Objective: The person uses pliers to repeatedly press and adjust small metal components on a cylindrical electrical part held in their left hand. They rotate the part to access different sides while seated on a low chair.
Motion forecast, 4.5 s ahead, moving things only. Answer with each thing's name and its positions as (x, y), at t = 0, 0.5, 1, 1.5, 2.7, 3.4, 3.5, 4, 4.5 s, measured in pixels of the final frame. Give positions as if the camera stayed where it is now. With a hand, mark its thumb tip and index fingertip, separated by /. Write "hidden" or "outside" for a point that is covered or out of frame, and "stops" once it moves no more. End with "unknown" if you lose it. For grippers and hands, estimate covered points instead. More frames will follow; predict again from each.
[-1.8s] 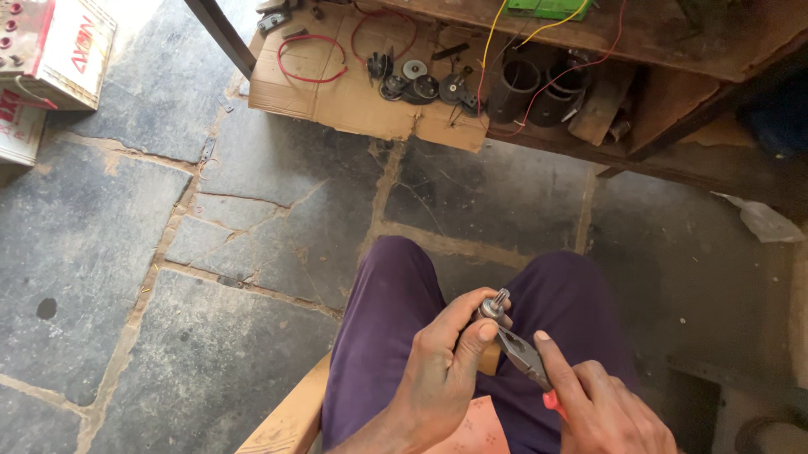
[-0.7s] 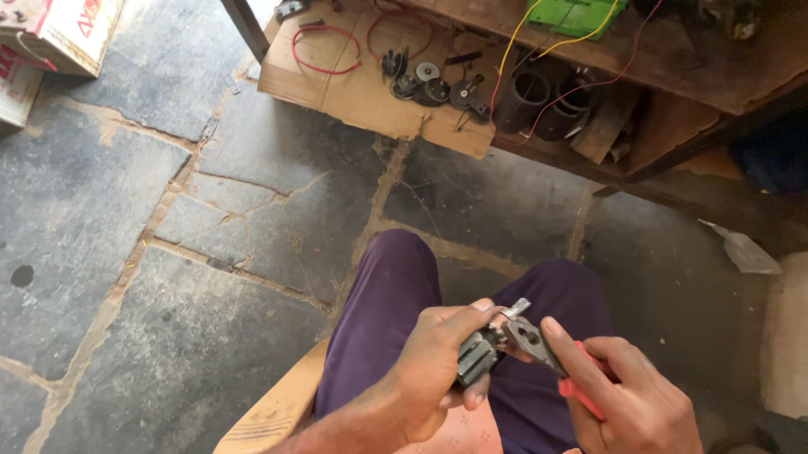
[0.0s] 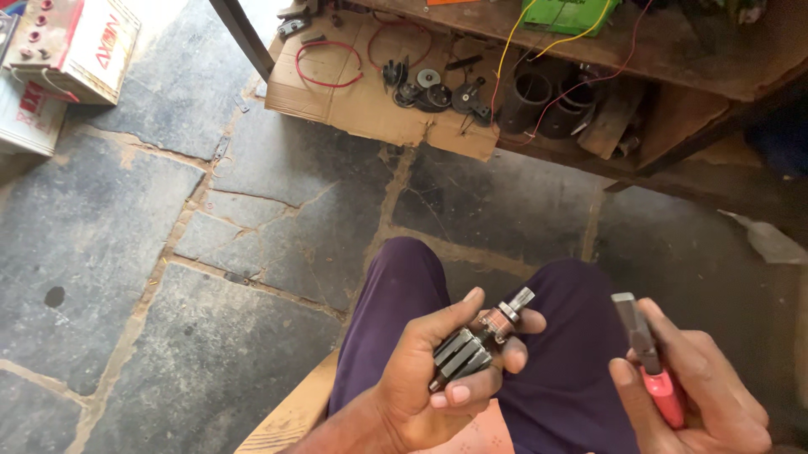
cylindrical metal motor armature: (472, 346) (479, 354) (477, 366) (473, 365) (471, 342) (470, 345) (472, 346) (495, 373) (506, 329)
red-handled pliers: (653, 368) (571, 376) (599, 405) (574, 377) (602, 389) (619, 388) (594, 369) (584, 398) (570, 402)
left hand: (473, 289)/(530, 324) (473, 294)/(521, 321) (479, 305)/(516, 346) (478, 306)/(505, 349) (465, 290)/(502, 310) (465, 290)/(508, 308) (471, 294)/(508, 301) (484, 324)/(539, 326) (490, 324)/(524, 304)
right hand: (617, 359)/(652, 305) (580, 386)/(567, 348) (594, 398)/(591, 367) (592, 386)/(578, 356) (582, 387)/(597, 336) (595, 395)/(603, 336) (591, 406)/(570, 344) (582, 374)/(579, 326) (557, 419)/(548, 374)

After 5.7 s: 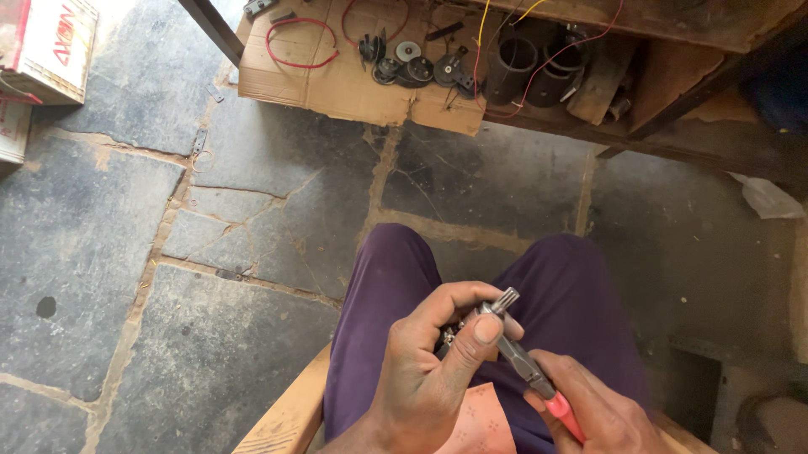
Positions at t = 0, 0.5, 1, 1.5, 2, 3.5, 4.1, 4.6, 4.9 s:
cylindrical metal motor armature: (486, 314) (478, 305) (478, 361) (478, 367) (474, 367) (459, 343) (462, 348) (468, 353) (469, 355)
red-handled pliers: (547, 392) (517, 396) (570, 361) (549, 365) (535, 360) (566, 366) (567, 363) (578, 394) (559, 388)
left hand: (490, 323)/(502, 304) (465, 304)/(486, 295) (469, 302)/(514, 310) (474, 306)/(528, 314) (452, 295)/(523, 313) (413, 296)/(475, 294) (457, 287)/(505, 297) (458, 292)/(511, 300) (461, 292)/(511, 297)
right hand: (533, 400)/(534, 352) (519, 385)/(518, 354) (581, 351)/(567, 299) (567, 357)/(553, 311) (535, 363)/(539, 314) (545, 372)/(542, 325) (547, 373)/(553, 307) (562, 392)/(565, 374) (555, 395)/(545, 370)

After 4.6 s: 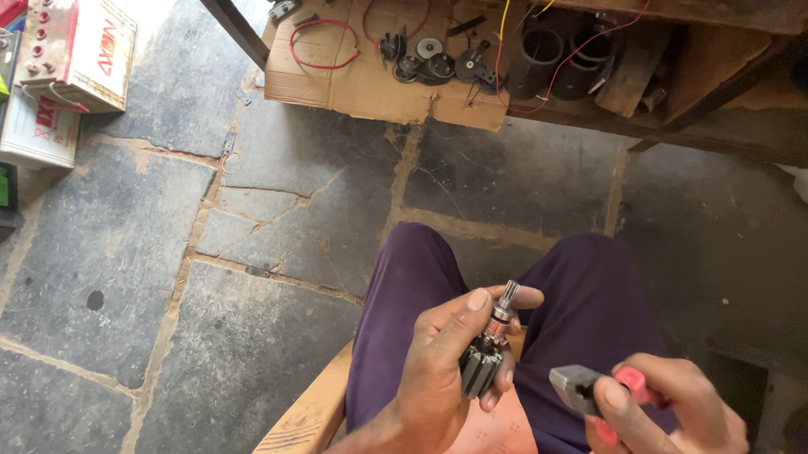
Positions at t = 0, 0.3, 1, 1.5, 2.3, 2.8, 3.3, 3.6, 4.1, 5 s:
cylindrical metal motor armature: (486, 354) (487, 356) (480, 353) (500, 370) (503, 362) (494, 319) (484, 333) (481, 325) (481, 348) (493, 371)
red-handled pliers: (603, 399) (582, 392) (653, 352) (604, 413) (574, 380) (567, 386) (567, 401) (547, 405) (567, 373) (549, 365)
left hand: (476, 292)/(532, 300) (479, 293)/(532, 298) (475, 286)/(517, 293) (492, 304)/(531, 323) (476, 312)/(526, 321) (479, 302)/(497, 298) (531, 336)/(521, 319) (512, 324)/(516, 321) (460, 282)/(506, 305) (478, 290)/(516, 321)
right hand: (586, 395)/(589, 378) (578, 398)/(568, 372) (627, 362)/(637, 304) (593, 384)/(593, 335) (578, 381)/(574, 338) (561, 392)/(550, 328) (555, 403)/(549, 348) (546, 402)/(537, 360) (564, 374)/(559, 320) (578, 363)/(547, 328)

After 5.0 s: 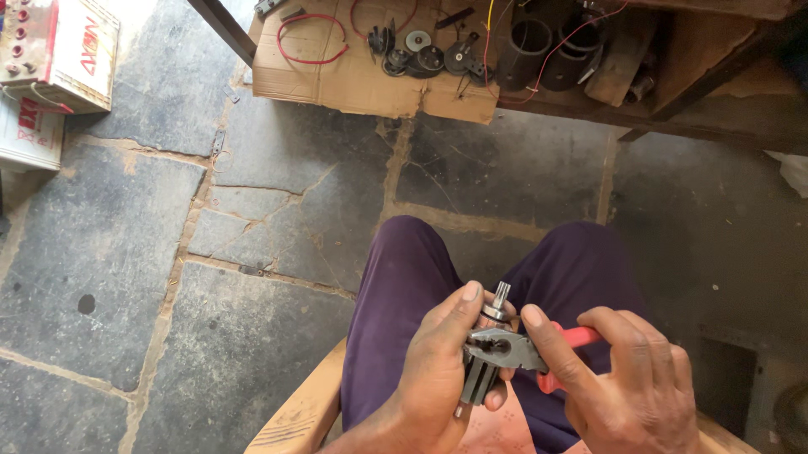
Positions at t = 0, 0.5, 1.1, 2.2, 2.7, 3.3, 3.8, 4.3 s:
cylindrical metal motor armature: (482, 363) (484, 365) (486, 374) (476, 352) (479, 346) (481, 341) (476, 341) (466, 341)
red-handled pliers: (539, 354) (543, 354) (549, 367) (583, 322) (603, 327) (573, 345) (566, 351) (581, 381)
left hand: (465, 283)/(504, 312) (479, 284)/(517, 319) (490, 290)/(517, 331) (468, 282)/(503, 319) (470, 279)/(506, 309) (467, 279)/(498, 290) (450, 265)/(493, 258) (412, 271)/(503, 276)
right hand: (568, 351)/(535, 318) (555, 355)/(533, 316) (554, 363)/(538, 322) (570, 343)/(552, 307) (576, 345)/(581, 291) (582, 344)/(569, 299) (575, 364)/(562, 355) (588, 373)/(572, 363)

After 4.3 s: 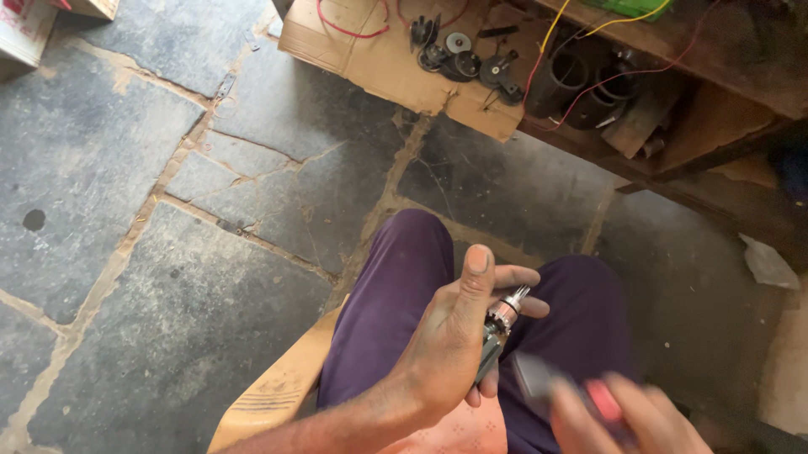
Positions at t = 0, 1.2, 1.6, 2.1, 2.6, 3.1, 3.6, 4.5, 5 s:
cylindrical metal motor armature: (494, 335) (509, 338) (520, 336) (518, 334) (503, 350) (492, 341) (483, 333) (498, 342) (504, 343)
red-handled pliers: (571, 396) (611, 408) (579, 395) (556, 387) (647, 342) (632, 337) (629, 338) (574, 420) (578, 408)
left hand: (467, 255)/(530, 282) (487, 277)/(544, 274) (499, 302)/(548, 283) (498, 304)/(544, 279) (475, 259)/(559, 299) (491, 285)/(536, 295) (486, 273)/(523, 285) (506, 284)/(543, 299) (512, 283)/(549, 301)
right hand: (575, 391)/(568, 377) (590, 410)/(615, 398) (572, 392)/(587, 378) (571, 407)/(572, 375) (645, 372)/(637, 302) (628, 373)/(629, 308) (616, 372)/(627, 310) (563, 401)/(562, 373) (573, 398)/(570, 375)

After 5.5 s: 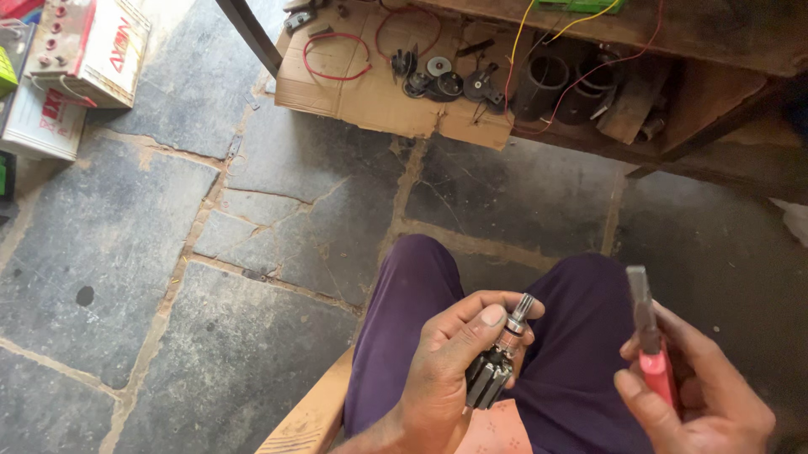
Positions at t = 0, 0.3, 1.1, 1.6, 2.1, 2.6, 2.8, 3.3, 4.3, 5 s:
red-handled pliers: (650, 353) (641, 356) (571, 399) (568, 401) (566, 401) (562, 416) (563, 415) (571, 408) (579, 410) (624, 375)
left hand: (496, 308)/(533, 305) (501, 316)/(532, 311) (494, 302)/(519, 294) (494, 305)/(517, 295) (490, 304)/(514, 295) (478, 295)/(515, 297) (482, 298)/(518, 298) (485, 301)/(520, 306) (491, 307)/(530, 317) (481, 296)/(519, 315)
right hand: (625, 370)/(657, 312) (626, 382)/(638, 323) (557, 415)/(553, 356) (552, 417)/(548, 353) (552, 423)/(549, 357) (541, 424)/(546, 363) (548, 425)/(552, 364) (568, 399)/(567, 347) (587, 405)/(576, 359) (608, 388)/(577, 360)

